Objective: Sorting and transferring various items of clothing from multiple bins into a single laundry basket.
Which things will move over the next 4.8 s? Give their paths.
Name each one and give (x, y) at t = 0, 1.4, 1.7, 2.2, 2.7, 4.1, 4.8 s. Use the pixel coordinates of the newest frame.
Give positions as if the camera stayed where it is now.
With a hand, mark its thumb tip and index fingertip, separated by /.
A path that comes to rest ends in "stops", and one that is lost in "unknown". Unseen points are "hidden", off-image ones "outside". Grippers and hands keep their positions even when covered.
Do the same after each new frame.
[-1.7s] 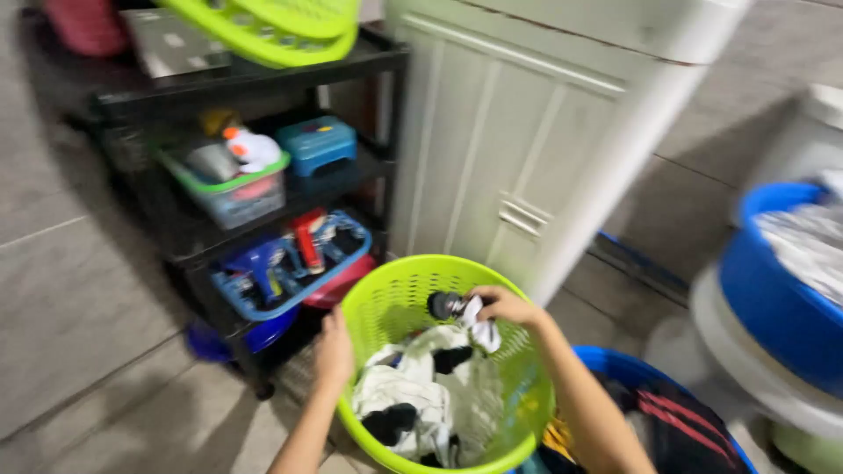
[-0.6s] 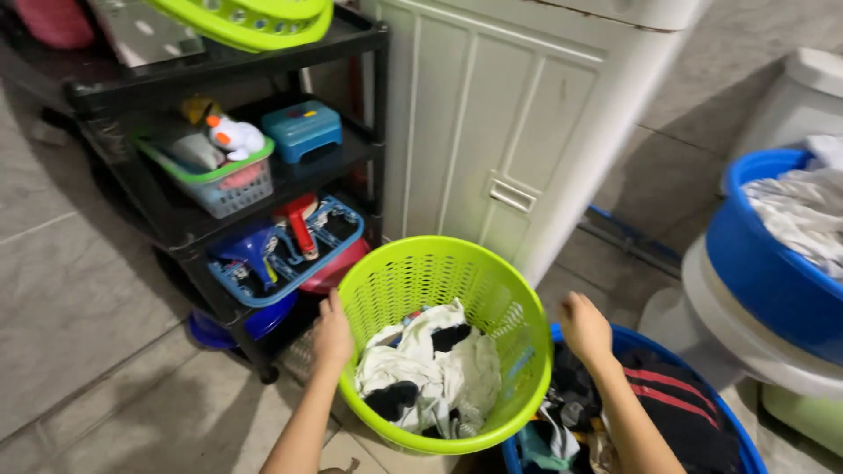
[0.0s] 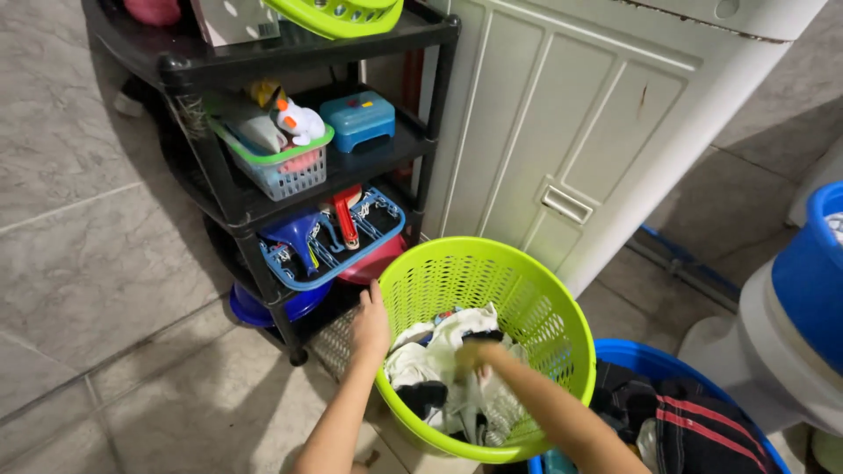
lime green laundry basket: (482, 349) (467, 335) (472, 346) (481, 351) (484, 352) (470, 354) (476, 355)
black sock: (421, 396) (421, 396) (421, 396) (420, 377) (472, 365) hidden hidden
white garment: (435, 362) (435, 362) (435, 362) (435, 362) (435, 362) (435, 362) (442, 383)
right hand: (458, 378)/(457, 359) outside (534, 311)/(525, 296) (424, 394)/(410, 378) (483, 379)/(474, 363) (614, 358)/(617, 359) (434, 354)/(435, 335)

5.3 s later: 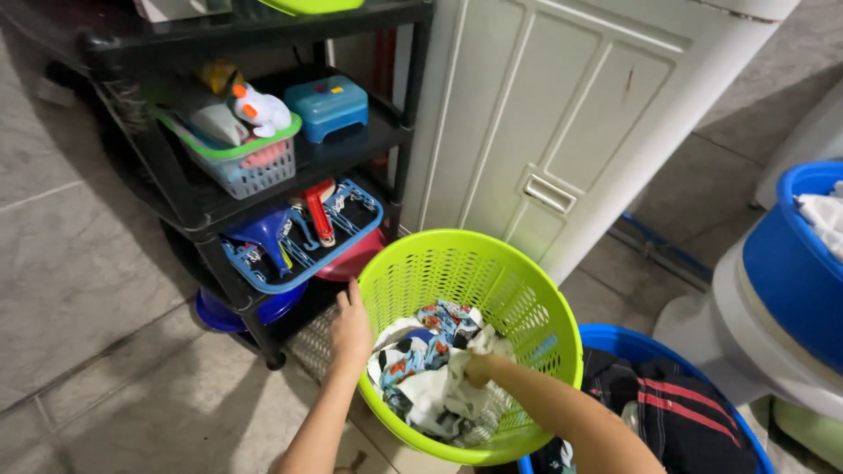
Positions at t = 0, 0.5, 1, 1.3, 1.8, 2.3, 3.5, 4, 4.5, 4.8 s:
lime green laundry basket: (468, 346) (460, 340) (446, 324) (433, 308) (439, 311) (447, 347) (464, 349) (450, 351) (430, 341) (434, 341)
white garment: (454, 388) (496, 315) (557, 278) outside outside stops
light blue patterned pants: (421, 349) (421, 349) (421, 349) (421, 349) (421, 349) (421, 349) (402, 379) (502, 301) outside (630, 398)
left hand: (355, 328)/(352, 283) (355, 321)/(351, 279) (364, 319)/(352, 280) (362, 311)/(352, 264) (347, 312)/(340, 269) (344, 326)/(342, 288) (342, 329)/(342, 288) (343, 323)/(340, 287) (339, 327)/(336, 283) (341, 320)/(337, 280)
right hand: (473, 383)/(475, 380) (510, 267)/(509, 271) (636, 224)/(620, 224) outside outside (638, 258)/(637, 249) (402, 386)/(394, 367) (575, 218)/(540, 218) outside (647, 435)/(704, 394)

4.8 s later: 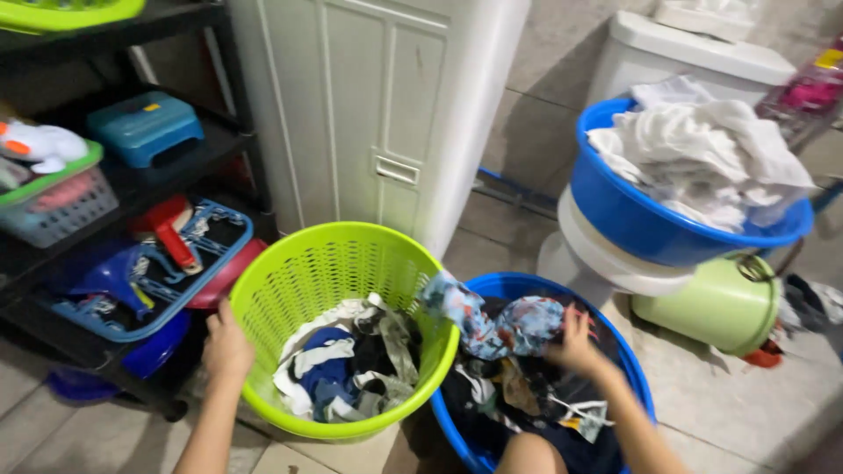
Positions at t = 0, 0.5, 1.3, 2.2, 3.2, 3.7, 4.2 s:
lime green laundry basket: (342, 330) (345, 331) (365, 336) (371, 336) (354, 340) (343, 345) (359, 343)
light blue patterned pants: (507, 323) (499, 310) (474, 349) stops
bunch of blue, black and white clothes: (336, 362) (336, 362) (336, 362) (335, 371) (447, 232) (515, 339) (511, 331)
left hand: (240, 338)/(225, 299) (235, 345)/(220, 303) (245, 351)/(230, 308) (246, 355)/(234, 311) (241, 351)/(228, 311) stops
right hand: (541, 351)/(573, 304) (473, 330)/(470, 326) (363, 333)/(358, 328) (351, 371)/(346, 356) (490, 203)/(489, 197) (521, 351)/(522, 336) (525, 310)/(533, 306)

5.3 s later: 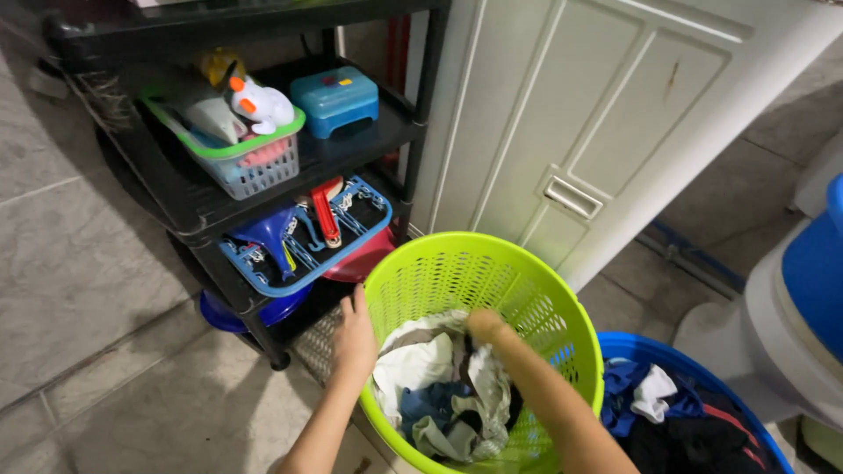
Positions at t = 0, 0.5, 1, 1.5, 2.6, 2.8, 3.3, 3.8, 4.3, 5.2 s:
lime green laundry basket: (481, 353) (477, 354) (475, 352) (456, 351) (476, 352) (474, 354) (455, 349) (483, 385) (501, 404) (504, 413)
gray and white socks: (448, 435) (448, 435) (473, 346) (773, 436) outside stops
slate blue garment: (428, 404) (428, 404) (428, 404) (428, 404) (419, 406) (443, 365) (692, 366) (717, 434) stops
small black garment: hidden hidden hidden hidden hidden (514, 412) (514, 412) (514, 412) (474, 437) (708, 424)
left hand: (360, 335)/(359, 289) (365, 335)/(361, 284) (365, 321)/(363, 282) (363, 334)/(358, 285) (360, 329)/(358, 284) (361, 332)/(358, 287) (359, 329)/(348, 315) (378, 327)/(376, 292) (403, 335)/(406, 297) (398, 335)/(408, 291)
right hand: (476, 336)/(474, 330) (475, 370)/(466, 362) (477, 356)/(478, 343) (713, 409)/(722, 401) (420, 406)/(420, 403) (457, 330)/(453, 332) (760, 462)/(750, 467) (642, 419)/(642, 411) (483, 420)/(483, 413) (756, 429)/(745, 444)

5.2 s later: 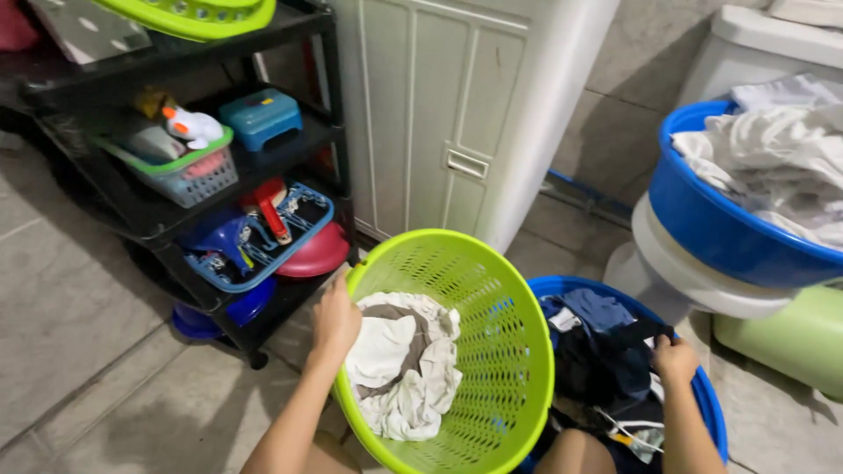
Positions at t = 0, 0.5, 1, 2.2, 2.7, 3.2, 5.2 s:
large off-white garment: (415, 392) (415, 392) (412, 411) (471, 320) (496, 309) (451, 365) outside
right hand: (662, 332)/(659, 347) (410, 427)/(370, 360) (421, 392)/(424, 384) (504, 254)/(496, 251) (547, 273)/(548, 270) (472, 360)/(476, 333) (829, 170)/outside

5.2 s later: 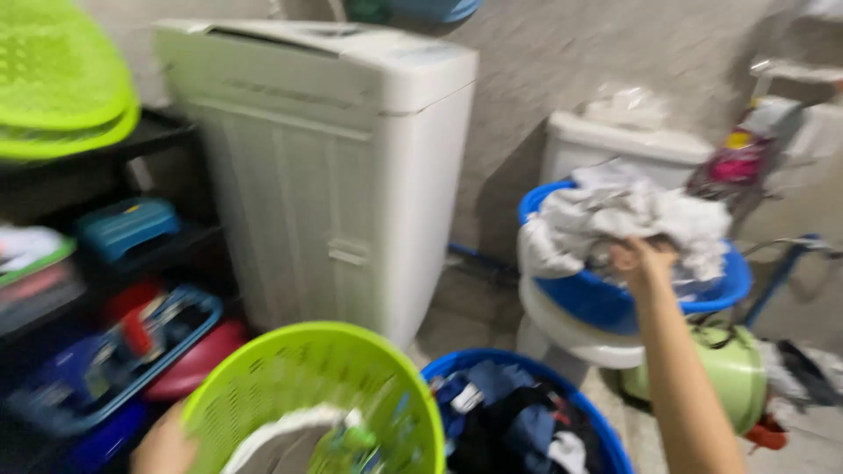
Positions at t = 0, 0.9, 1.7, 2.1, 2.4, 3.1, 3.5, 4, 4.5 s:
lime green laundry basket: hidden (320, 455) (331, 464) (331, 464) (330, 467) (324, 452) (321, 426) (317, 443) (308, 420)
large off-white garment: (619, 226) (492, 241) stops
green underwear: (345, 450) outside (446, 440) stops
gray-brown garment: (283, 454) (283, 454) (283, 454) (282, 459) (449, 354) (518, 408) stops
pale pink garment: hidden hidden hidden hidden outside outside (291, 430) (294, 473) (410, 322)
right hand: (629, 235)/(659, 242) outside (340, 466)/(332, 423) (319, 440)/(300, 421) (529, 342)/(537, 331) (318, 452)/(313, 434) outside/(286, 414) (334, 448)/(326, 433) (498, 265)/(478, 263)

